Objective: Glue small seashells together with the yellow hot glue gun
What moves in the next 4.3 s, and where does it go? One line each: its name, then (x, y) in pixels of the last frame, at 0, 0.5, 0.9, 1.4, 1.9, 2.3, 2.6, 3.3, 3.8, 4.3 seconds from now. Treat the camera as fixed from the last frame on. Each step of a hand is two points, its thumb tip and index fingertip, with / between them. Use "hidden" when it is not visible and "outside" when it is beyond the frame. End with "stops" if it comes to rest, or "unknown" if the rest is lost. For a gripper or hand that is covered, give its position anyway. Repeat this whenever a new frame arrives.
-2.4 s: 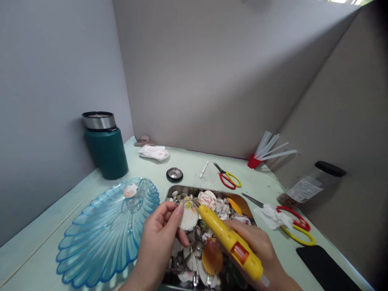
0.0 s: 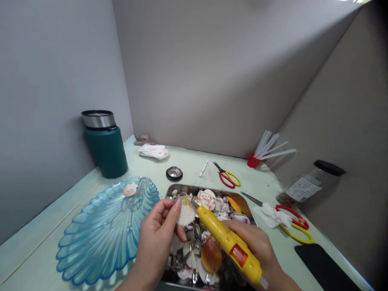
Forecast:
yellow hot glue gun: (230, 244) (247, 229) (238, 250) (232, 255) stops
white scallop shell with metal clip: (186, 211) (189, 216) (196, 221) (198, 223) (200, 223) (199, 223) (200, 224) stops
left hand: (182, 203)/(180, 209) (185, 206)/(184, 209) (192, 212)/(190, 217) (194, 211)/(190, 216) (196, 216)/(193, 215) (195, 213)/(191, 215) (200, 216)/(198, 214) (198, 214)/(196, 218) (197, 214)/(195, 218) (199, 215)/(196, 221)
right hand: (224, 250)/(219, 233) (252, 243)/(243, 224) (246, 260)/(241, 239) (210, 215)/(211, 223) (210, 214)/(219, 234) (211, 216)/(221, 235) (210, 217)/(220, 238) (209, 218)/(221, 239) stops

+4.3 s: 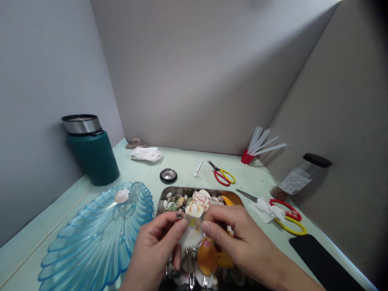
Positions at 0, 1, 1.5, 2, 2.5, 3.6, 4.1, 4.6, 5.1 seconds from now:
left hand: (191, 219)/(188, 226) (191, 222)/(189, 230) (188, 219)/(189, 225) (189, 222)/(189, 226) (187, 223)/(188, 222) (187, 220)/(187, 222) (192, 225)/(190, 219) (192, 230)/(195, 223) (190, 227)/(192, 228)
right hand: (202, 223)/(212, 245) (202, 220)/(212, 241) (202, 222)/(214, 242) (202, 222)/(213, 243) (205, 226)/(214, 247) (201, 218)/(212, 233) (199, 226)/(212, 246) (203, 220)/(203, 229) (205, 222)/(205, 231)

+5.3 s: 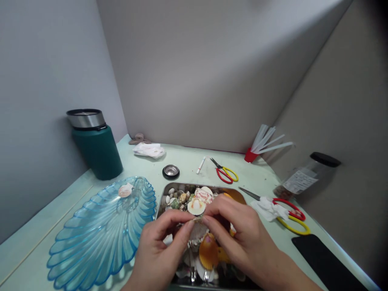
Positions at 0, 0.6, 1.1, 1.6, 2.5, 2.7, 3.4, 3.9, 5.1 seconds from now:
white scallop shell with metal clip: (199, 229) (198, 236) (204, 228) (198, 226) (197, 219) (198, 221) (197, 222) (198, 222) (198, 218)
left hand: (191, 224)/(195, 225) (195, 223)/(194, 218) (203, 215)/(198, 210) (197, 214)/(193, 211) (203, 217)/(200, 210) (199, 213)/(200, 222) (197, 211)/(198, 227) (198, 212)/(197, 237) (197, 210)/(199, 206)
right hand: (209, 218)/(208, 228) (206, 222)/(200, 223) (210, 215)/(204, 218) (206, 215)/(199, 217) (208, 212)/(201, 210) (207, 213)/(199, 211) (206, 217)/(197, 213) (207, 217)/(198, 214) (208, 211)/(205, 216)

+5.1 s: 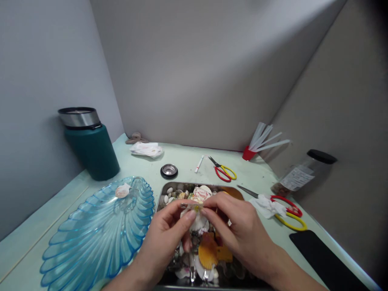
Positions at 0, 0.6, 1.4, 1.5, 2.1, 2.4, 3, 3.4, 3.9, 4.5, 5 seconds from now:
white scallop shell with metal clip: (197, 217) (193, 224) (194, 224) (195, 224) (195, 205) (192, 205) (199, 213) (199, 218) stops
left hand: (196, 210)/(198, 205) (196, 208)/(198, 211) (196, 209)/(196, 213) (195, 210)/(196, 214) (192, 205)/(189, 209) (196, 210)/(198, 214) (198, 214)/(201, 220) (196, 212)/(199, 220) (197, 213)/(198, 216) (196, 211)/(196, 213) (196, 212)/(197, 208)
right hand: (207, 210)/(204, 216) (203, 220)/(193, 215) (204, 216)/(198, 216) (205, 215)/(198, 214) (209, 211)/(204, 211) (199, 220)/(194, 217) (206, 210)/(200, 199) (201, 213)/(204, 217) (205, 210)/(205, 220) stops

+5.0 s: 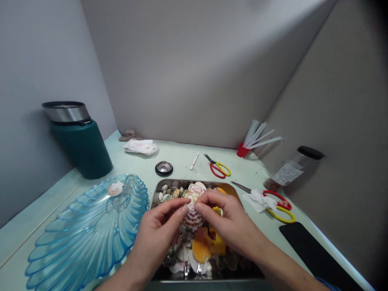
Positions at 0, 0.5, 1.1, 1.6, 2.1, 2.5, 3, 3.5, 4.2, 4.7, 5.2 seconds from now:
white scallop shell with metal clip: (193, 216) (195, 208) (198, 207) (196, 210) (196, 207) (201, 208) (199, 197) (199, 198) (195, 204) (189, 205) (191, 210)
left hand: (190, 207)/(190, 204) (208, 245)/(220, 247) (243, 257)/(266, 269) (218, 250)/(234, 256) (240, 252)/(258, 261) (223, 247)/(236, 256) (230, 237)/(251, 240) (229, 237)/(244, 244) (198, 209)/(197, 181) (186, 203)/(195, 185) (194, 197)/(197, 200)
right hand: (198, 204)/(199, 217) (203, 196)/(203, 207) (208, 203)/(206, 213) (206, 207)/(205, 217) (204, 203)/(205, 213) (206, 200)/(208, 210) (206, 195)/(205, 203) (208, 193)/(207, 201) (202, 195)/(197, 200) (206, 196)/(202, 196) (204, 202)/(203, 207)

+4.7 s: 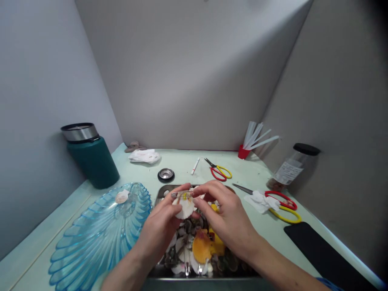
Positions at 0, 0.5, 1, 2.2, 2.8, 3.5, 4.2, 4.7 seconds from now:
white scallop shell with metal clip: (184, 206) (186, 211) stops
left hand: (181, 205)/(190, 188) (187, 199)/(191, 202) (188, 201)/(192, 203) (192, 195)/(192, 210) (195, 202)/(193, 212) (189, 202)/(191, 206) (187, 199)/(189, 210) (191, 205)/(192, 207)
right hand: (199, 198)/(195, 197) (198, 203)/(197, 208) (196, 204)/(197, 213) (196, 205)/(198, 211) (196, 205)/(201, 214) (195, 201)/(201, 216) stops

